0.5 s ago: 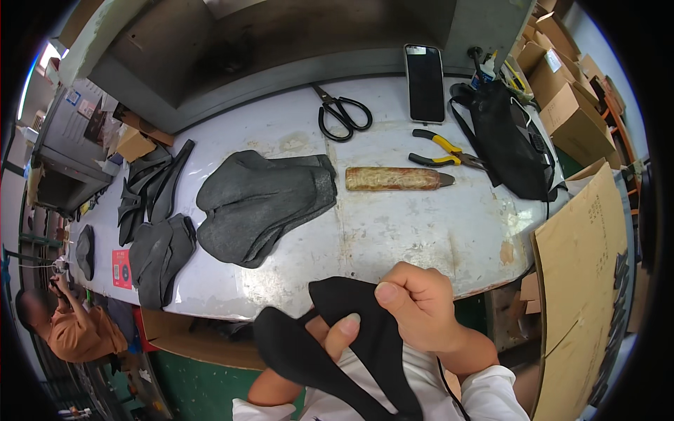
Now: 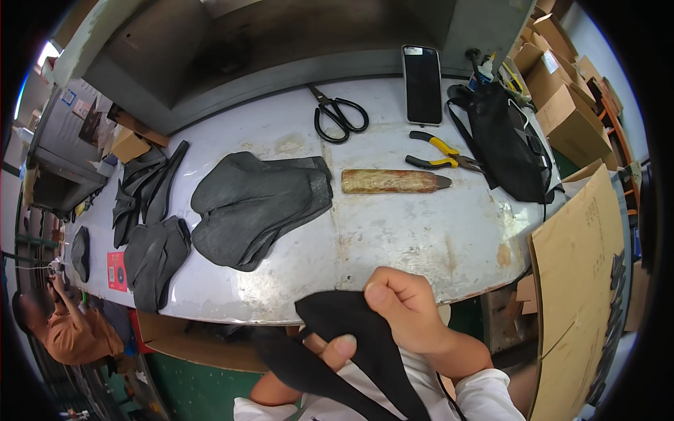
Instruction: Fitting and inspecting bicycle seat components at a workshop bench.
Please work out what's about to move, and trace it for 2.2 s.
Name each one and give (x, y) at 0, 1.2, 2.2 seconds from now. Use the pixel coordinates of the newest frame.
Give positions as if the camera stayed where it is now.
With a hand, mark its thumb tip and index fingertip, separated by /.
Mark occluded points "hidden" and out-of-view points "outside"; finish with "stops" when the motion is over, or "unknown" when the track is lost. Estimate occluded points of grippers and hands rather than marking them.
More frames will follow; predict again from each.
black fabric seat cover: (356, 349) (275, 258) (372, 346)
left hand: (344, 342)/(348, 327) (337, 310)/(330, 273) (350, 320)/(352, 296)
right hand: (367, 296)/(368, 311) (408, 315)/(399, 291) (408, 290)/(417, 256)

